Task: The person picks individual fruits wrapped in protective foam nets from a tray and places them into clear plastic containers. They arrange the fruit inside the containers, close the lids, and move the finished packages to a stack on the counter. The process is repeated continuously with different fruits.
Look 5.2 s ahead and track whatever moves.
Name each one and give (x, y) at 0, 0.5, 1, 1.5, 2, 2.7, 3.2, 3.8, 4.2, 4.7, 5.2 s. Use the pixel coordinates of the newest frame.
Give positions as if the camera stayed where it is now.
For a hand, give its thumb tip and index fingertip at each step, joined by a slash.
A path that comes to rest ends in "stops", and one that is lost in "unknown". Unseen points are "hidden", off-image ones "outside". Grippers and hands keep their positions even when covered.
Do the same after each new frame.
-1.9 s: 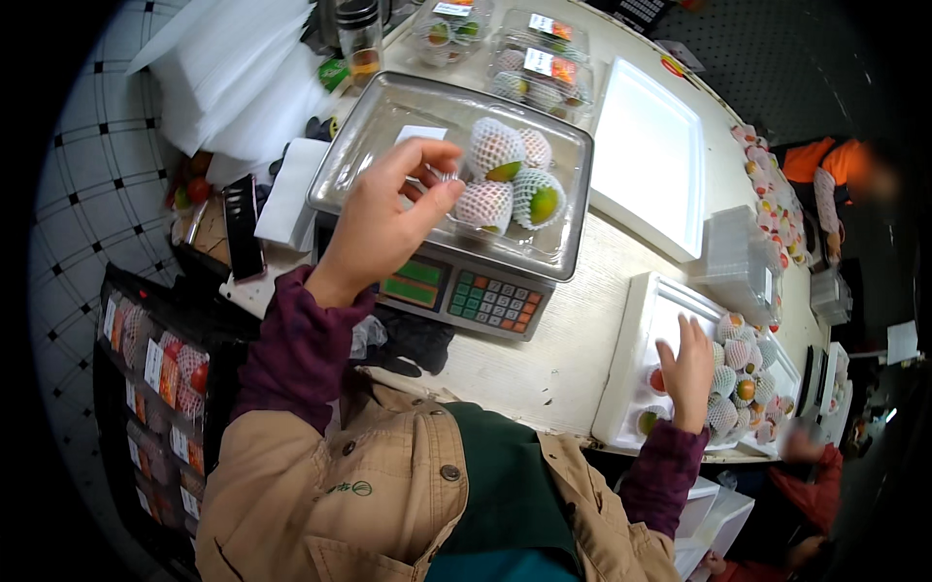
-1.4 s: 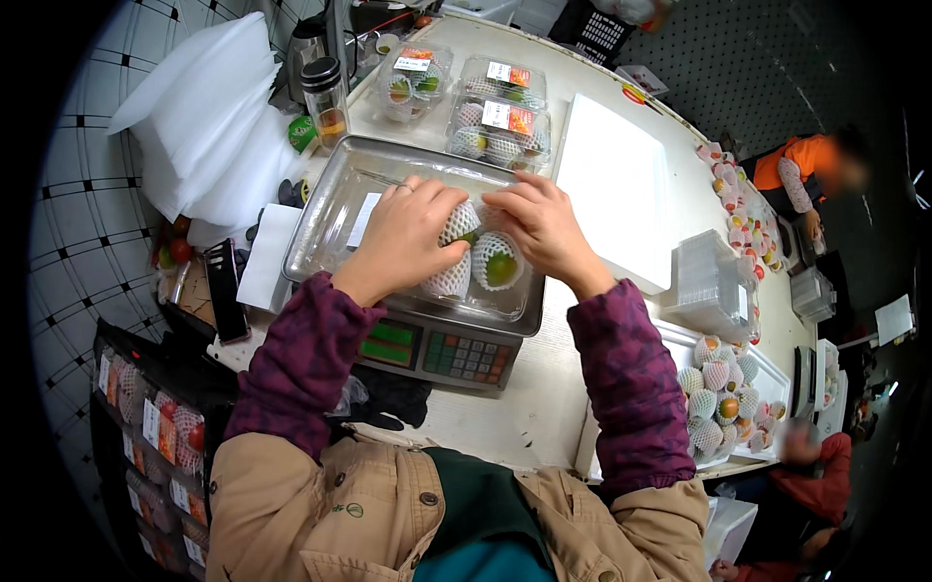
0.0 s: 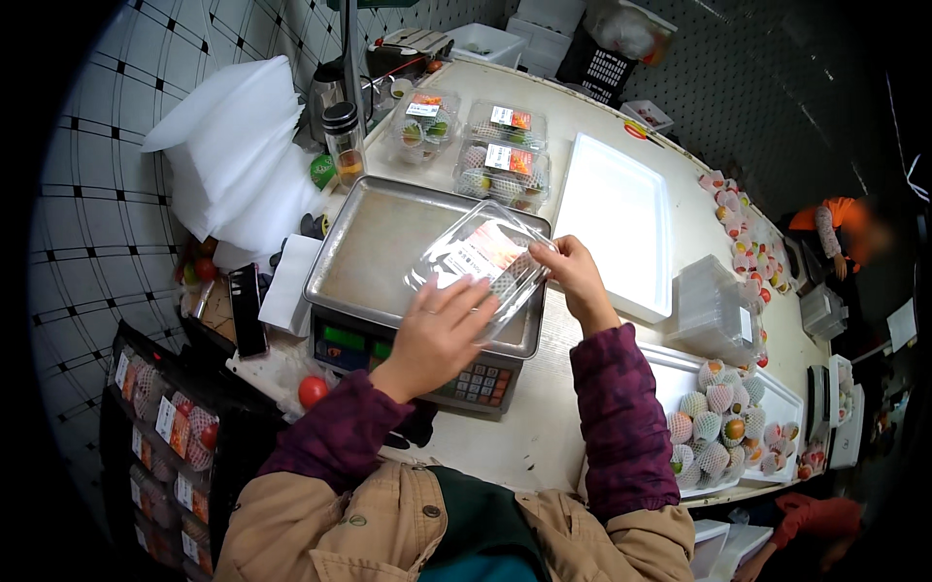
clear plastic clamshell container: (481, 265) (493, 256) (514, 108) stops
clear plastic clamshell container: hidden hidden hidden (723, 302) (711, 302) (712, 295) (719, 295) (440, 268) stops
black smartphone: (248, 310) (248, 310) (248, 310) (248, 310) (248, 310) (255, 284) (253, 306) stops
red fruit in foam net: (634, 444) (634, 444) (634, 444) (634, 444) (634, 444) (634, 444) (634, 444) (634, 444) (634, 444) (634, 444) (620, 428)
left hand: (476, 337)/(490, 299) (443, 272)/(433, 232) (480, 87)/(476, 91) (462, 137)/(465, 134) (325, 310)/(320, 296) (273, 297)/(235, 280) (349, 307)/(329, 280) (495, 372)/(499, 344) (481, 340)/(480, 336) (546, 444)/(560, 432) (567, 435)/(573, 419)
right hand: (533, 242)/(542, 253) (562, 276)/(560, 281) (684, 366)/(670, 369) (703, 300)/(708, 312) (718, 296)/(719, 311) (729, 293)/(733, 295) (753, 285)/(759, 287) (563, 290)/(552, 283) (664, 362)/(670, 342) (676, 472)/(688, 466) (606, 435)/(637, 417)

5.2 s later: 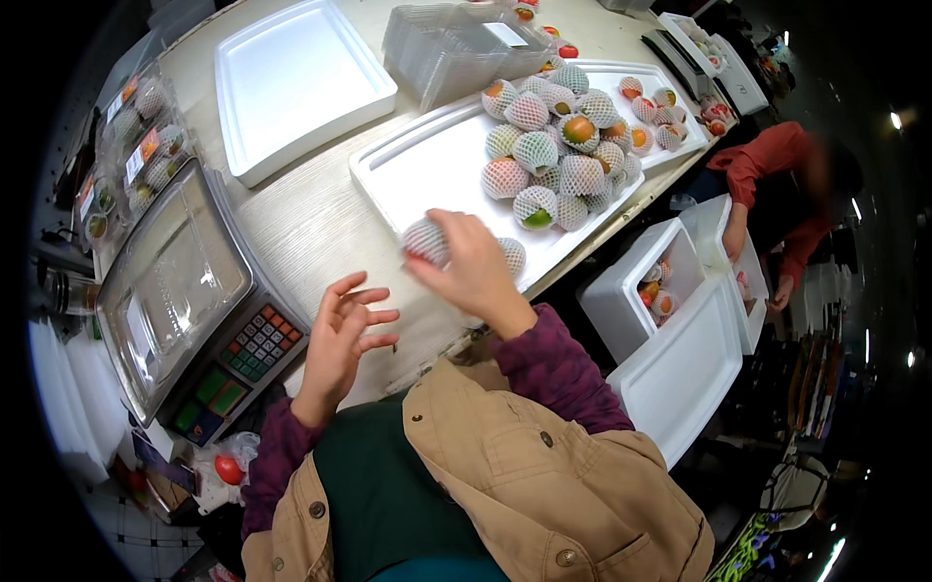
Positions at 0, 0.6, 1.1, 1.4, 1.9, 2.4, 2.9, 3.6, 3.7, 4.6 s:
clear plastic clamshell container: (175, 288) (175, 288) (175, 288) (175, 288) (175, 288) (175, 288) (175, 288) (182, 285) (172, 287) (193, 251)
red fruit in foam net: (427, 243) (304, 337) (118, 288) (162, 266) (153, 269) (153, 269) (153, 269) (153, 269) (153, 269) hidden
green fruit in foam net: (536, 208) (537, 203) (206, 218) (179, 241) (176, 237) (176, 237) (176, 237) (176, 237) (176, 237) hidden
orange-red fruit in foam net: (504, 178) (504, 178) (504, 178) (504, 178) (468, 192) (182, 342) (180, 302) (180, 302) (180, 302) hidden
pale fruit in foam net: (505, 143) (505, 143) (505, 143) (505, 143) (505, 143) (497, 133) (207, 264) (207, 264) (207, 264) hidden
left hand: (368, 308)/(370, 281) (312, 350)/(296, 296) (125, 281)/(100, 268) (161, 267)/(142, 244) (345, 307)/(336, 257) (193, 352)/(158, 307) (130, 357)/(109, 346) (162, 391)/(124, 387) (142, 386)/(105, 400) (229, 305)/(210, 271)
right hand: (421, 262)/(435, 216) (534, 211)/(543, 185) (225, 247)/(215, 182) (218, 248)/(200, 203) (460, 217)/(452, 173) (478, 131)/(483, 113) (218, 203)/(223, 178) (307, 182)/(302, 181) (307, 184)/(303, 183) (187, 179)/(216, 179)

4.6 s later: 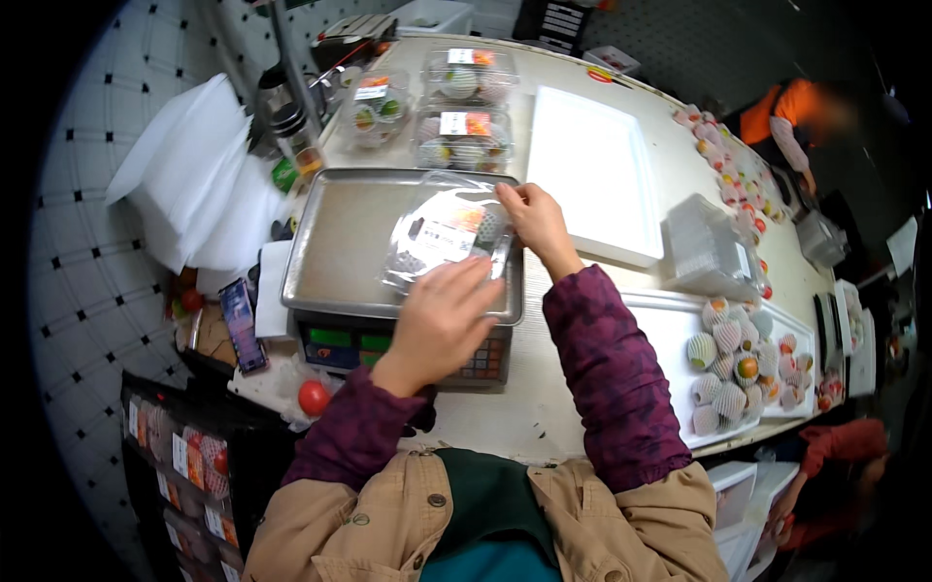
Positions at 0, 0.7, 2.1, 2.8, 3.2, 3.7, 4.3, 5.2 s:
clear plastic clamshell container: (451, 236) (611, 266) (556, 205) (536, 137) stops
clear plastic clamshell container: hidden (718, 245) (718, 245) (718, 245) (720, 248) (740, 241) (412, 247) (398, 241)
orange-green fruit in foam net: hidden hidden hidden (731, 397) (731, 397) (731, 397) (731, 397) (570, 389)
left hand: (483, 315)/(494, 281) (560, 254)/(561, 245) (501, 166)/(517, 152) (529, 396)/(535, 399) (501, 403)/(492, 408) (516, 400)/(509, 402) (439, 297)/(438, 285) (566, 383)/(575, 366)
right hand: (499, 186)/(509, 205) (648, 307)/(652, 281) (587, 205)/(585, 207) (686, 343)/(683, 340) (693, 222)/(698, 228) (733, 219)/(741, 227) (654, 332)/(680, 307) (577, 403)/(589, 373)

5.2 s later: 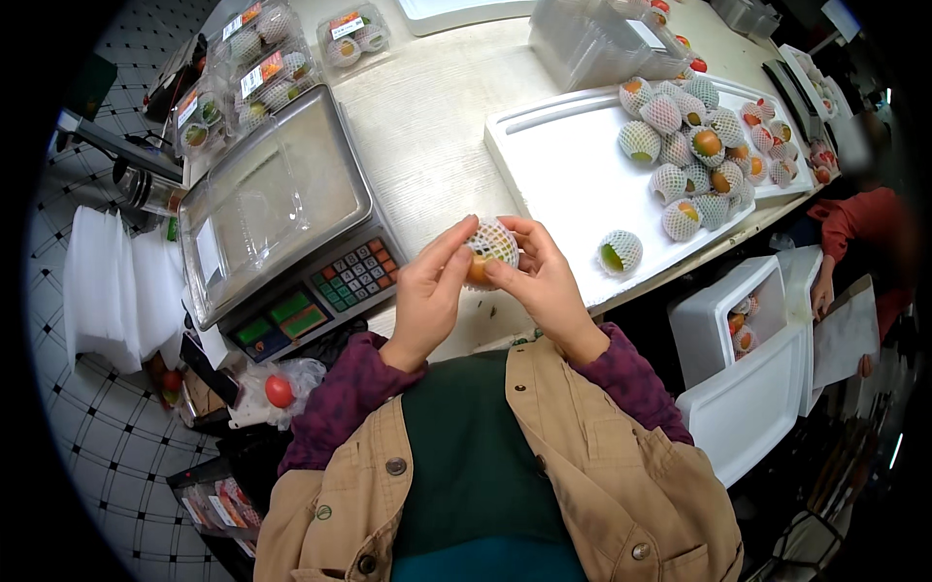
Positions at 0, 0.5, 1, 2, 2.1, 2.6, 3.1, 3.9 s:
orange-green fruit in foam net: (491, 252) (480, 285) (410, 278) (244, 172) stops
green fruit in foam net: (619, 253) (619, 253) (630, 246) (273, 148) stops
pinkish fruit in foam net: (660, 113) (660, 113) (660, 113) (667, 118) (668, 119) (412, 261) (256, 211) (274, 212)
green fruit in foam net: (639, 141) (639, 141) (639, 141) (639, 141) (639, 141) (567, 142) (273, 173) (291, 181)
left hand: (465, 249)/(473, 225) (497, 310)/(484, 243) (398, 263)/(412, 233) (232, 219)/(233, 194) (320, 224)/(325, 191) (431, 275)/(403, 211) (262, 223)/(239, 192) (221, 302)/(180, 290)
right hand: (489, 266)/(498, 224) (499, 269)/(499, 254) (615, 273)/(620, 233) (612, 97)/(629, 74) (647, 120)/(663, 108) (564, 167)/(584, 123) (283, 205)/(262, 154) (428, 89)/(416, 90)

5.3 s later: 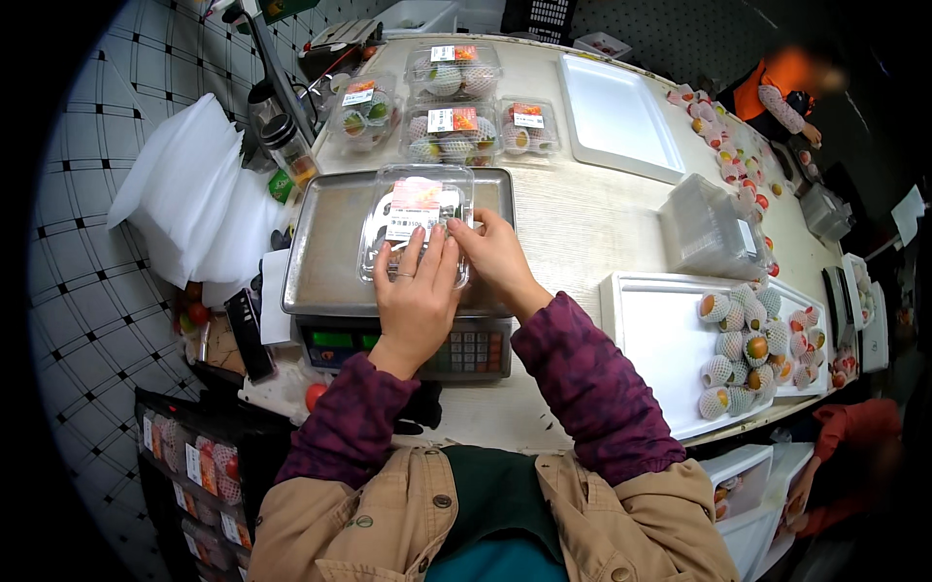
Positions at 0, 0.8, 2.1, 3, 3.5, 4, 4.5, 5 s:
clear plastic clamshell container: (418, 226) (572, 226) (565, 202) stops
clear plastic clamshell container: (721, 226) (721, 226) (731, 218) (411, 231) (401, 230) stops
green fruit in foam net: hidden (741, 314) hidden hidden (623, 334) (396, 256) (420, 212) (422, 203)
orange fruit in foam net: hidden hidden hidden hidden (729, 305) (673, 271) (460, 190) (460, 190)
left hand: (455, 287)/(451, 241) (484, 285)/(492, 248) (494, 360)/(500, 337) (404, 277)/(410, 265) (580, 346)/(578, 311) (411, 270)/(402, 227) (418, 215)/(439, 160) (570, 381)/(597, 357)
right hand: (448, 220)/(458, 218) (600, 249)/(603, 243) (735, 210)/(738, 213) (716, 288)/(740, 265) (682, 339)/(685, 305) (661, 280)/(683, 255) (491, 223)/(511, 184) (699, 313)/(702, 299)

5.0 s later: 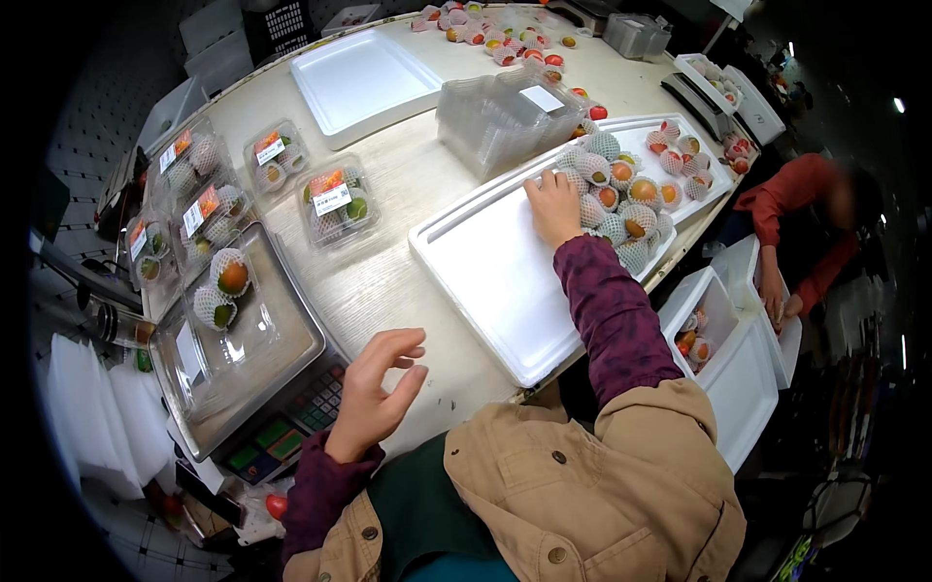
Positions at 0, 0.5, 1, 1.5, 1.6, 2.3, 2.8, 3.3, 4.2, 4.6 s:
clear plastic clamshell container: (226, 332) (226, 332) (226, 332) (226, 332) (226, 332) (234, 310) (242, 301) (303, 191) (254, 133) (254, 133)
orange-green fruit in foam net: (545, 186) (372, 374) (202, 347) (231, 342) (231, 342) hidden hidden hidden hidden hidden
yellow-green fruit in foam net: (601, 147) (602, 152) (270, 281) (250, 310) (250, 310) (250, 310) hidden hidden hidden hidden
left hand: (418, 372)/(423, 335) (397, 374)/(365, 333) (220, 348)/(187, 334) (171, 439)/(163, 434) (184, 436)/(169, 431) (256, 348)/(195, 296) (264, 335)/(238, 309) (273, 289)/(244, 245) (314, 384)/(305, 360) (320, 401)/(317, 376)
right hand: (540, 203)/(533, 189) (591, 171)/(591, 152) (274, 279)/(271, 247) (343, 225)/(339, 227) (346, 237)/(340, 239) (303, 241)/(304, 245) (251, 257)/(274, 260) (339, 202)/(347, 191) (340, 141)/(345, 127) (478, 113)/(487, 116)

